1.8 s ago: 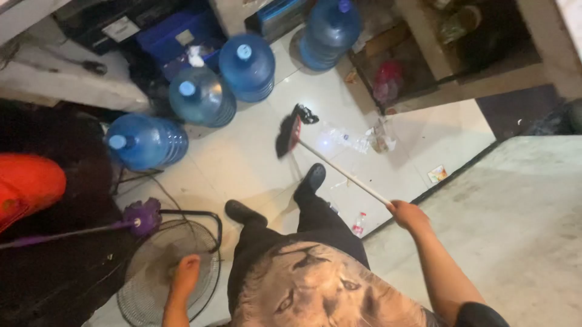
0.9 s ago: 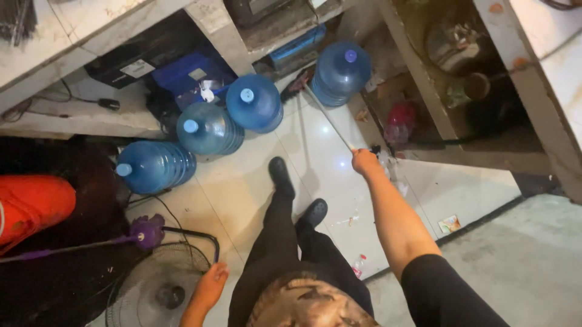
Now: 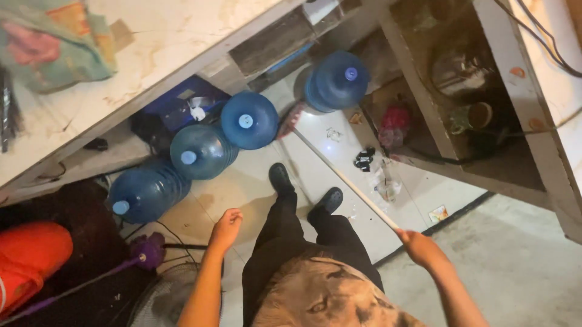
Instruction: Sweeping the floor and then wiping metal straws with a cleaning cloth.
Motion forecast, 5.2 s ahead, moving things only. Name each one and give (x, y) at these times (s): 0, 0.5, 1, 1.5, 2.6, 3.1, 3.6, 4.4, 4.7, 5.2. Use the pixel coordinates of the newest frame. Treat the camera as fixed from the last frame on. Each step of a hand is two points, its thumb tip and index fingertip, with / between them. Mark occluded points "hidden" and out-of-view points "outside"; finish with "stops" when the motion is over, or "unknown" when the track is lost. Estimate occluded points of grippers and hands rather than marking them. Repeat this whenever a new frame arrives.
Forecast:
red broom with white handle: (329, 167) (403, 208) (391, 168) (466, 249) (415, 320) (486, 255) outside (499, 269) (527, 268) (419, 256)
crumpled black wrapper: (364, 160) (364, 160) (364, 160) (364, 160) (364, 160) (364, 160) (364, 160) (556, 228) outside outside
small plastic bottle with red label: (372, 260) (372, 260) (372, 260) (372, 260) (372, 260) (372, 260) (372, 260) (532, 234) outside outside
orange and white packet: (438, 214) (438, 214) (438, 214) (438, 214) (438, 214) (438, 214) (438, 214) (538, 209) hidden hidden
crumpled clear plastic litter: (387, 184) (387, 184) (387, 184) (387, 184) (387, 184) (387, 184) (387, 184) (541, 223) (535, 205) (525, 173)
small red-brown wrapper: (356, 117) (356, 117) (356, 117) (356, 117) (356, 117) (356, 117) (356, 117) (356, 117) (356, 117) (450, 207)
left hand: (240, 216)/(238, 212) (243, 223)/(239, 218) (294, 213)/(290, 205) (285, 214)/(279, 209) (345, 180)/(341, 176) (344, 196)/(342, 190) (362, 209)/(360, 202) (324, 215)/(322, 206) (293, 226)/(288, 219) (299, 246)/(296, 238)
right hand: (399, 229)/(405, 238) (447, 288)/(450, 297) (432, 237)/(429, 247) outside outside (423, 301)/(419, 302) outside (469, 300)/(462, 305) (491, 315)/(481, 306) (407, 298)/(404, 295)

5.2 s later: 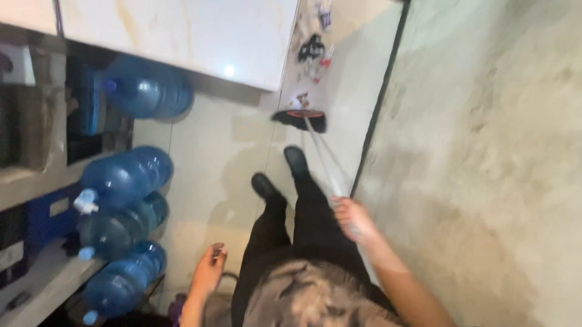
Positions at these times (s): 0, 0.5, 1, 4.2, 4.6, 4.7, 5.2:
red broom with white handle: (321, 159) (337, 41) (365, 76) hidden hidden hidden hidden
left hand: (224, 250)/(222, 244) (214, 298)/(211, 297) (215, 266)/(211, 260) (261, 286)/(265, 279) (195, 313)/(199, 310) (183, 321)/(189, 321) outside
right hand: (341, 199)/(338, 199) (336, 68)/(330, 66) (367, 158)/(360, 153) unknown

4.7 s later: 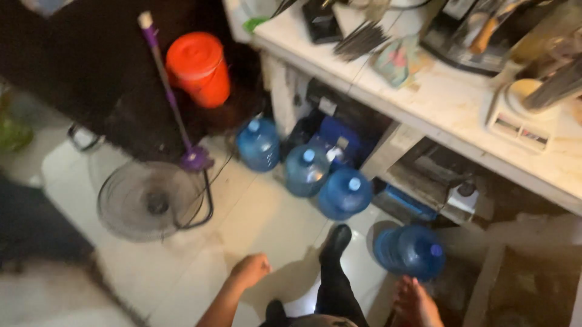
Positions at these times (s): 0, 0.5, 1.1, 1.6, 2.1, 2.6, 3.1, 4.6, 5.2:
teal and pink patterned cloth: (397, 62) (377, 84) (399, 190) (427, 160) (456, 176) (434, 165) (415, 180) (454, 239) (468, 241)
metal straw: hidden hidden (360, 80) (403, 96) (467, 121) (473, 122) (467, 123) outside hidden
left hand: (270, 267)/(264, 268) (313, 158)/(313, 155) (353, 82)/(356, 78) (415, 144)/(417, 143) (460, 130)/(460, 135) (476, 105)/(474, 114) (471, 93)/(471, 105) outside outside
right hand: (416, 277)/(401, 277) (381, 87)/(396, 79) (442, 190)/(444, 180) (452, 155)/(451, 152) (509, 168)/(485, 147) (456, 153)/(450, 150) (447, 153)/(438, 156) (492, 229)/(478, 220) (523, 233)/(501, 221)

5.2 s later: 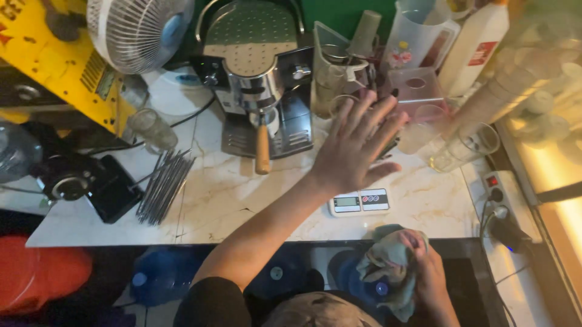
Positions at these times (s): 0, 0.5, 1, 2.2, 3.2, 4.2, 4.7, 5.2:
teal and pink patterned cloth: (389, 268) hidden hidden (287, 255) (372, 252) (327, 260) (236, 263) (201, 272)
metal straw: hidden hidden (180, 143) hidden (354, 126) hidden hidden hidden
left hand: (401, 170)/(399, 116) (184, 159)/(173, 150) (171, 167)/(171, 159) (272, 223)/(270, 212) (316, 106)/(305, 97) (289, 241)/(309, 234) (205, 257)/(204, 264) (167, 270)/(166, 246)

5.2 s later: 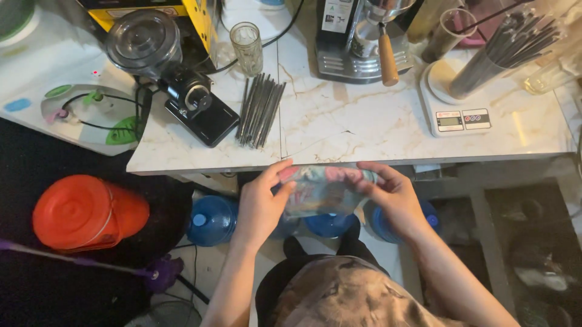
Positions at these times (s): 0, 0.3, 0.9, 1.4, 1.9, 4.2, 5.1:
teal and pink patterned cloth: (326, 187) (330, 189) (335, 180) (369, 181) (362, 194) hidden (405, 154)
left hand: (296, 183)/(291, 160) (295, 190)/(293, 180) (314, 187)/(318, 180) (314, 172)/(310, 142) (320, 175)/(331, 160) (269, 118)/(266, 117) (435, 164)/(414, 151)
right hand: (368, 179)/(361, 167) (372, 198)/(368, 188) (369, 185)/(355, 180) (367, 179)/(363, 146) (381, 190)/(384, 154) unknown

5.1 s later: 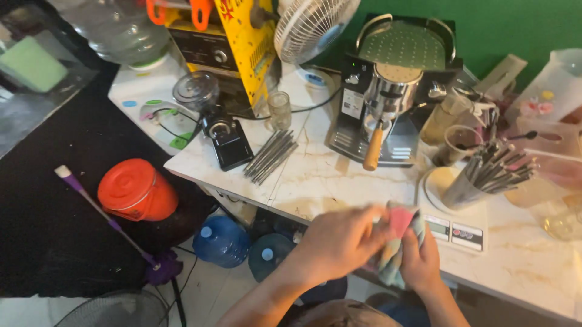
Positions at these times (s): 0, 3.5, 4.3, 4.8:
teal and pink patterned cloth: (397, 241) (374, 227) outside (451, 326)
metal straw: hidden (369, 235) (493, 167) (521, 180)
left hand: (394, 246)/(385, 230) (340, 265)/(342, 266) (455, 152)/(470, 148) (501, 167)/(537, 166)
right hand: (410, 229)/(401, 217) (374, 251)/(361, 243) outside/(486, 326) outside/(492, 321)

